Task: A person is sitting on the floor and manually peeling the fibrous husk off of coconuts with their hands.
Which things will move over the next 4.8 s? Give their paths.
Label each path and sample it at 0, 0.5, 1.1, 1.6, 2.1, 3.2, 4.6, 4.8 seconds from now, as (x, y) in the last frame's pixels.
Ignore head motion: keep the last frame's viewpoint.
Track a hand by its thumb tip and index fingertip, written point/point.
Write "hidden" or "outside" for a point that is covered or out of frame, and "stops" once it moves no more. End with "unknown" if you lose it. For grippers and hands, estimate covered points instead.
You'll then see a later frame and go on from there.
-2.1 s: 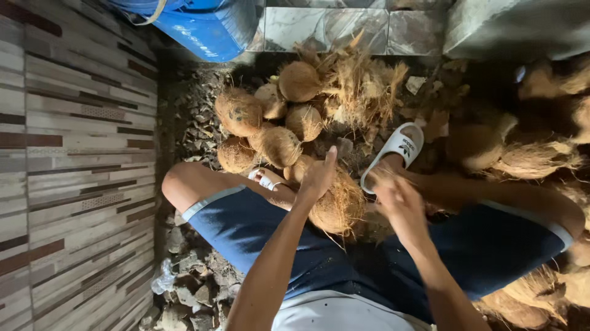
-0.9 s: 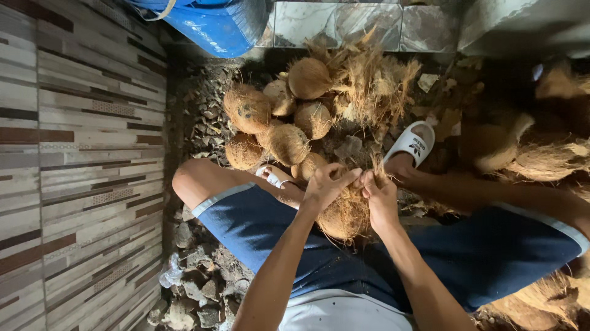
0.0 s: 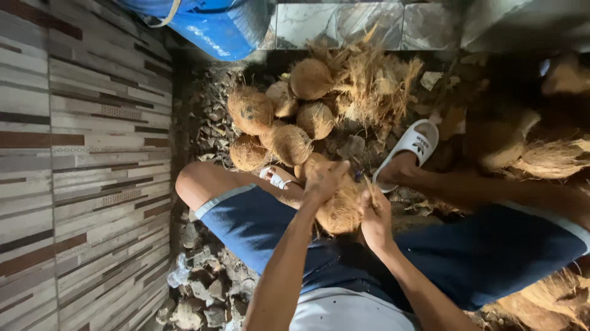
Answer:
brown fibrous coconut: (340, 207) (334, 209) (342, 205) (342, 206) (340, 196) (301, 122) (276, 117) (276, 111)
long strip of coconut husk: (372, 194) (348, 183) (364, 200) (360, 221) (348, 215) (375, 223) (369, 58) (357, 63)
left hand: (356, 174)/(350, 182) (350, 190)/(336, 175) (350, 182)/(339, 187) (358, 181)/(345, 184) (363, 188)/(338, 164) (292, 104)/(273, 117) (277, 112)/(248, 112) (279, 105)/(258, 106)
right hand: (368, 194)/(362, 215) (348, 191)/(341, 179) (363, 202)/(355, 210) (368, 237)/(361, 246) (338, 221)/(349, 238) (407, 238)/(395, 246) (360, 81)/(378, 49) (339, 85)/(370, 51)

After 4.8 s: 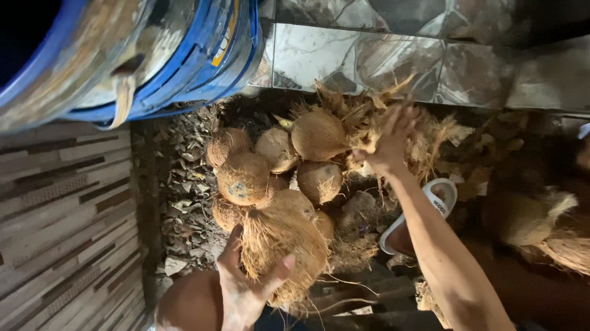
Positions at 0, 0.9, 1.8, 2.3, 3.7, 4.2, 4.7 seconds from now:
brown fibrous coconut: (284, 251) (303, 242) outside outside outside outside outside
left hand: (291, 259)/(255, 222) (316, 260)/(270, 208) outside/(341, 322) outside outside/(348, 296) outside/(348, 288) outside/(349, 296)
right hand: (353, 150)/(398, 111) (349, 155)/(377, 110) outside/(395, 330) outside/(405, 330) outside outside outside

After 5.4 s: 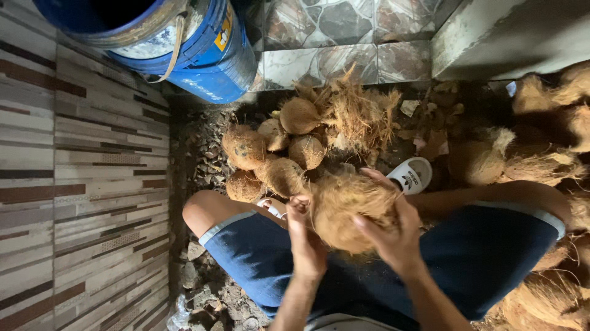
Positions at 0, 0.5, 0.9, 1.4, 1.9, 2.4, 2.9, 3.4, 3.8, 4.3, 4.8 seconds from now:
brown fibrous coconut: (352, 211) (341, 218) (338, 220) (333, 218) (335, 211) (339, 211) (341, 211) (344, 212) (338, 215) (350, 219) (347, 219)
left hand: (290, 223)/(314, 200) (316, 211)/(334, 197) (326, 210)/(314, 180) (316, 219)/(306, 191) (322, 233)/(308, 192) (303, 195)/(336, 189) (315, 207)/(327, 194) (317, 215)/(331, 195) (311, 217)/(333, 202) (323, 221)/(338, 200) (316, 218)/(345, 205)
right hand: (356, 221)/(369, 181) (358, 209)/(372, 180) (365, 202)/(363, 204) (365, 206)/(363, 212) (365, 187)/(356, 181) (358, 210)/(350, 217) (359, 218)/(350, 221) (386, 205)/(374, 219) (361, 241)/(343, 237) (403, 214)/(395, 232) (372, 248)/(347, 240)

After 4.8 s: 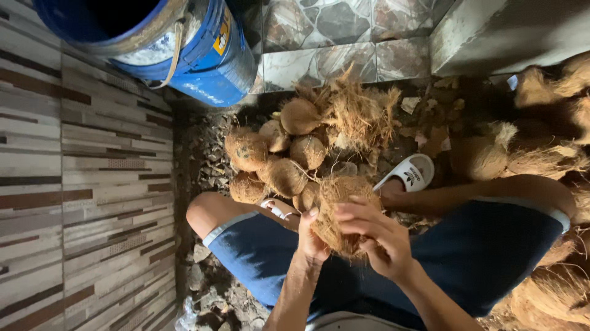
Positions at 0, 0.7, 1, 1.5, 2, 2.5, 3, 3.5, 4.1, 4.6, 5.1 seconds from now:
brown fibrous coconut: (347, 215) (348, 220) (342, 221) (351, 226) (338, 219) (346, 226) (340, 221) (342, 222) (324, 215) (321, 213) (282, 177)
tuft of coconut husk fibers: hidden hidden hidden (392, 189) (360, 217) (385, 179) (365, 197) (412, 162) (414, 161) (403, 173) (376, 135)
left hand: (316, 216)/(345, 202) (318, 219)/(341, 200) (312, 217)/(335, 201) (325, 211)/(346, 198) (307, 210)/(331, 195) (317, 215)/(341, 203) (308, 206)/(337, 195) (312, 214)/(338, 203) (313, 220)/(327, 193) (304, 232)/(304, 191) (271, 219)/(255, 172)
right hand: (370, 243)/(346, 235) (404, 206)/(385, 223) (361, 240)/(346, 221) (394, 187)/(386, 211) (350, 242)/(334, 207) (390, 184)/(373, 192) (364, 200)/(344, 198) (411, 165)/(401, 173) (409, 171)/(395, 181) (384, 179)/(382, 176) (374, 155)/(379, 144)

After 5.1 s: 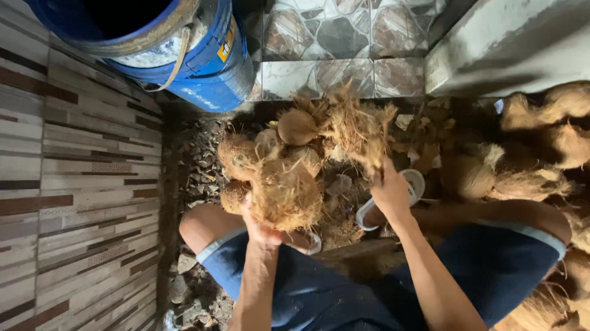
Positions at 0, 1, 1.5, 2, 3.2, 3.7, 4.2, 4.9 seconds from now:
brown fibrous coconut: (286, 194) hidden hidden (302, 217) (330, 233) (341, 246) (344, 245) (347, 246)
tuft of coconut husk fibers: (376, 154) (347, 107) (347, 134) (341, 107) hidden hidden hidden hidden
right hand: (374, 173)/(378, 162) (334, 124)/(353, 102) (333, 154)/(357, 130) (332, 124)/(356, 102) (364, 261)/(370, 217) (346, 276)/(339, 257) (355, 250)/(352, 252) (358, 240)/(353, 244)

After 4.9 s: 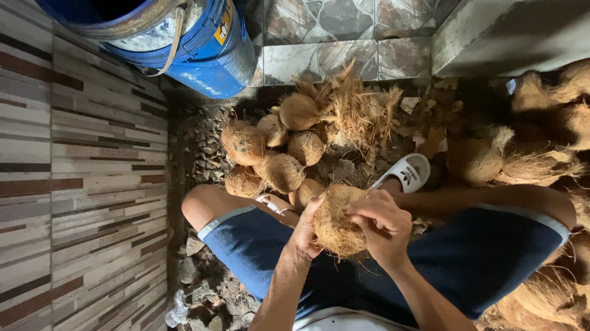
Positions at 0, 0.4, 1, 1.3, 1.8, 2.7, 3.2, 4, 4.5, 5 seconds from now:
brown fibrous coconut: (343, 221) (340, 218) (347, 215) (336, 211) (348, 216) (348, 217) (341, 214) (343, 222) (349, 202) (343, 206)
small wisp of coconut husk fibers: hidden hidden hidden hidden hidden hidden hidden (399, 202) (388, 208) (350, 205)
left hand: (326, 192)/(343, 199) (324, 189)/(345, 198) (335, 193)/(345, 198) (319, 189)/(335, 194) (327, 196)/(342, 201) (319, 196)/(343, 196) (314, 195)/(338, 196) (324, 200)/(341, 201) (357, 237)/(332, 181) (358, 213)/(324, 188)
right hand: (352, 212)/(346, 216) (344, 232)/(335, 219) (376, 196)/(361, 215) (349, 225)/(336, 213) (385, 198)/(371, 215) (371, 208)/(355, 217) (367, 219)/(343, 200) (404, 188)/(399, 205) (410, 192)/(399, 209) (366, 205)/(353, 206)

